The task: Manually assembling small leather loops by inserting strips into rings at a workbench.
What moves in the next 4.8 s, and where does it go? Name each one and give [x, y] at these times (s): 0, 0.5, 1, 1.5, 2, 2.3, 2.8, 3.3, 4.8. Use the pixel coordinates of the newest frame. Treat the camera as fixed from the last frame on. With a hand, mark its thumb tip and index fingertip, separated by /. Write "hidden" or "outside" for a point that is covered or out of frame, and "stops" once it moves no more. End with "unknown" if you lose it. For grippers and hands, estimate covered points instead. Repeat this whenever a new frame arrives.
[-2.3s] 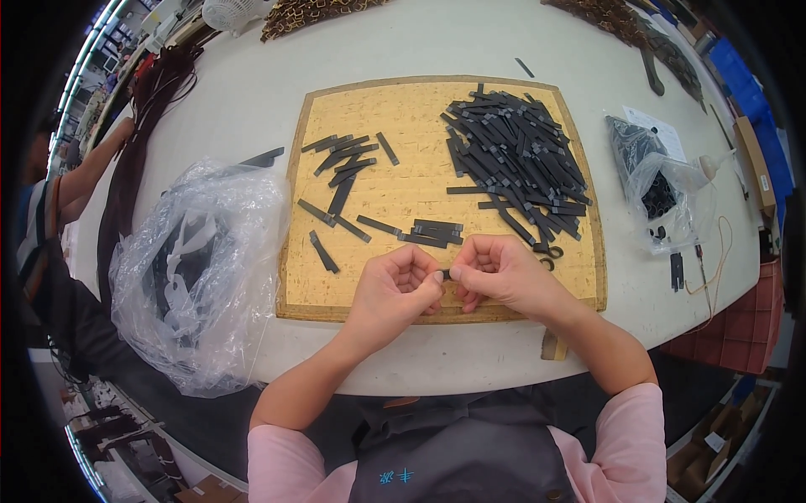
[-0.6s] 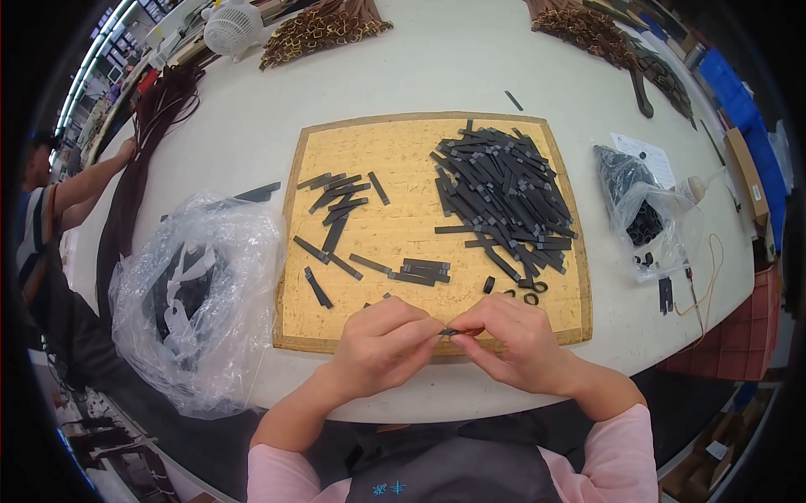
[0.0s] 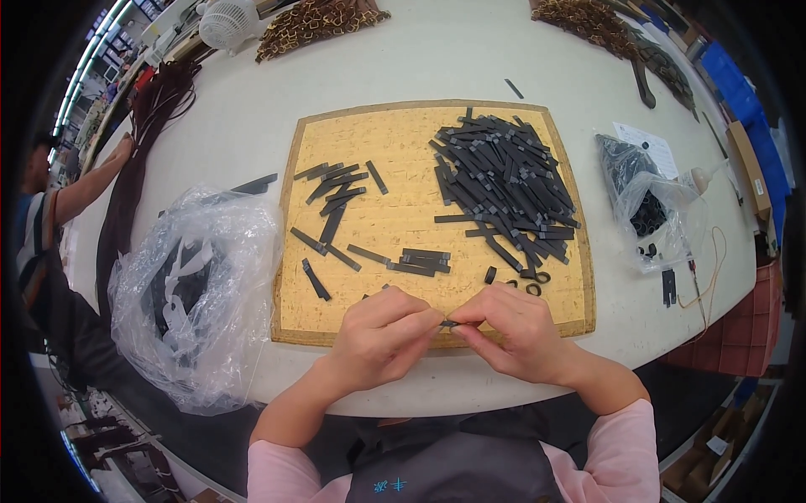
black leather loop: [448, 323] [450, 325] [451, 320] [451, 315] [455, 320] [451, 323] [454, 317] [452, 311] [453, 306]
left hand: [425, 331]/[439, 316] [425, 331]/[441, 319] [428, 331]/[441, 321] [439, 327]/[443, 316] [440, 327]/[446, 315] [445, 332]/[449, 317] [445, 327]/[442, 310] [446, 325]/[447, 306] [439, 314]/[442, 306]
right hand: [460, 331]/[460, 319] [461, 331]/[461, 322] [455, 332]/[465, 323] [456, 325]/[464, 320] [459, 305]/[458, 318] [454, 322]/[456, 327] [465, 303]/[448, 311] [462, 313]/[449, 301] [460, 314]/[451, 294]

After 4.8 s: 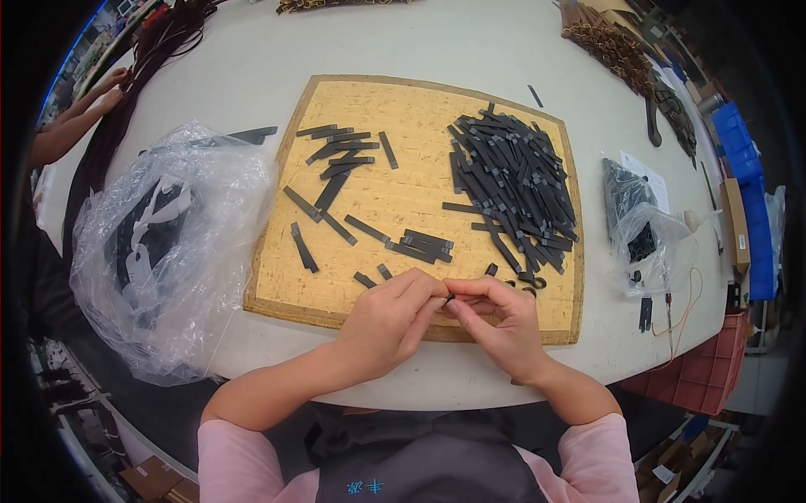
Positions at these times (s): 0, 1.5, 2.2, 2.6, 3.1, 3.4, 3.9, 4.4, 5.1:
black leather loop: [450, 298] [426, 296] [444, 287] [444, 288] [443, 285] [444, 286] [445, 288] [452, 289] [457, 299]
left hand: [434, 305]/[440, 296] [410, 301]/[417, 287] [435, 301]/[434, 284] [435, 297]/[433, 293] [435, 292]/[433, 293] [439, 289]/[435, 287] [438, 301]/[433, 295] [441, 299]/[441, 294] [450, 312]/[459, 283]
right hand: [454, 307]/[449, 285] [441, 312]/[448, 298] [449, 300]/[453, 287] [449, 298]/[454, 294] [446, 289]/[452, 291] [452, 288]/[454, 290] [451, 301]/[455, 295] [455, 291]/[463, 292] [465, 295]/[455, 293]

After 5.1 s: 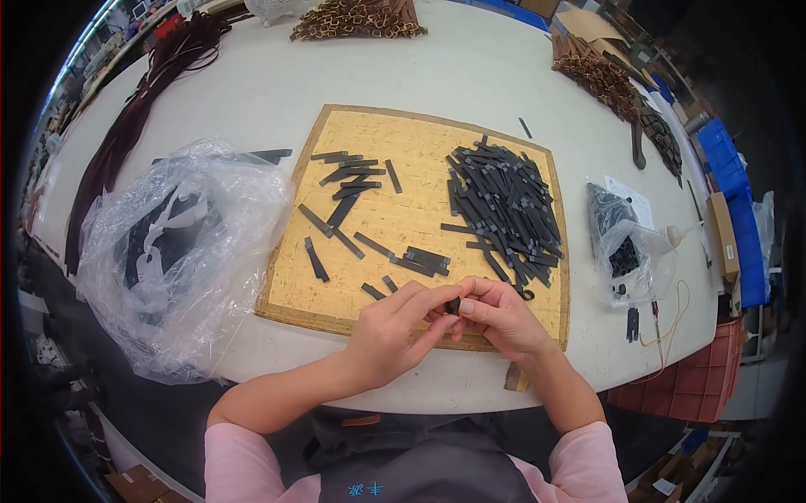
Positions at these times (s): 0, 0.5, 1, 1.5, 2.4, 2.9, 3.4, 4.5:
left hand: [448, 317]/[456, 289] [449, 325]/[451, 297] [444, 325]/[447, 307] [441, 320]/[446, 297] [443, 319]/[448, 299] [446, 323]/[454, 304] [444, 317]/[453, 296] [446, 321]/[457, 297]

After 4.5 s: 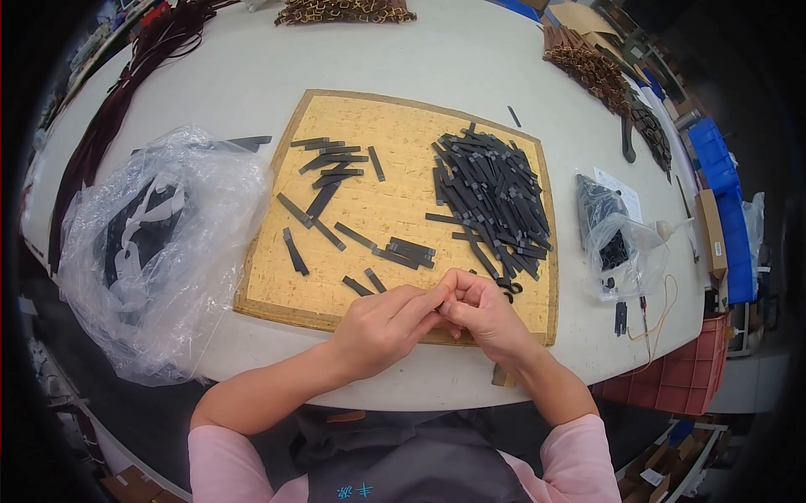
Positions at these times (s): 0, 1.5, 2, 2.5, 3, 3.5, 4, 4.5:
black leather loop: [438, 309] [441, 307] [510, 287] hidden hidden hidden [513, 285] [513, 285]
black leather strip: [413, 246] [413, 246] [413, 246] [417, 254] [422, 279] [442, 307] [428, 303] [429, 292]
left hand: [432, 316]/[443, 291] [433, 312]/[445, 287] [364, 239]/[368, 215] [386, 270]/[391, 259] [413, 286]/[424, 278] [425, 312]/[437, 294] [419, 307]/[422, 304] [417, 298]/[415, 285]
right hand: [437, 304]/[440, 304] [448, 300]/[445, 299] [513, 292]/[519, 284] [435, 264]/[437, 253] [452, 281]/[445, 267] [453, 305]/[454, 303] [434, 306]/[418, 300] [436, 300]/[426, 284]

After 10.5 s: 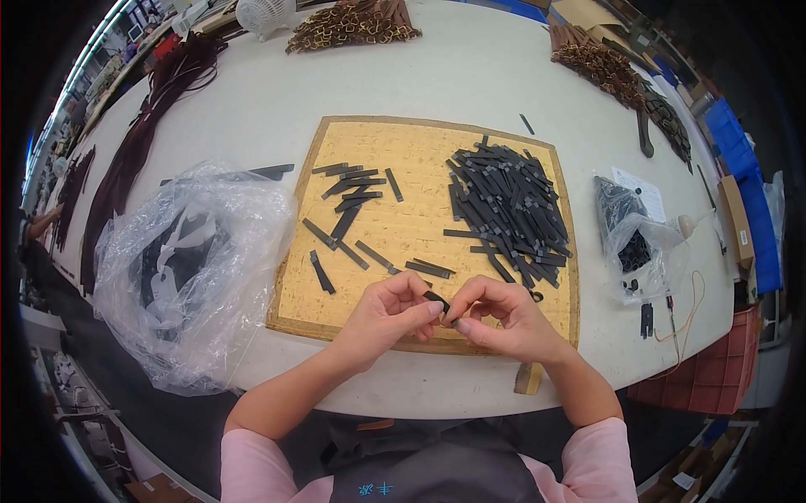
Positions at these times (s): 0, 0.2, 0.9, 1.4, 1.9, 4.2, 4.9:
black leather strip: [437, 301] [440, 303] [443, 328] [445, 302] [443, 306] [436, 311] [436, 311]
left hand: [436, 307]/[432, 306] [429, 309]/[425, 300] [434, 333]/[439, 325] [434, 311]/[434, 303] [436, 313]/[434, 306] [430, 310]/[428, 312] [431, 310]/[429, 312]
right hand: [456, 328]/[451, 319] [455, 306]/[450, 306] [453, 326]/[441, 312] [453, 310]/[455, 299] [453, 309]/[455, 304] [443, 308]/[447, 316] [441, 309]/[447, 316]

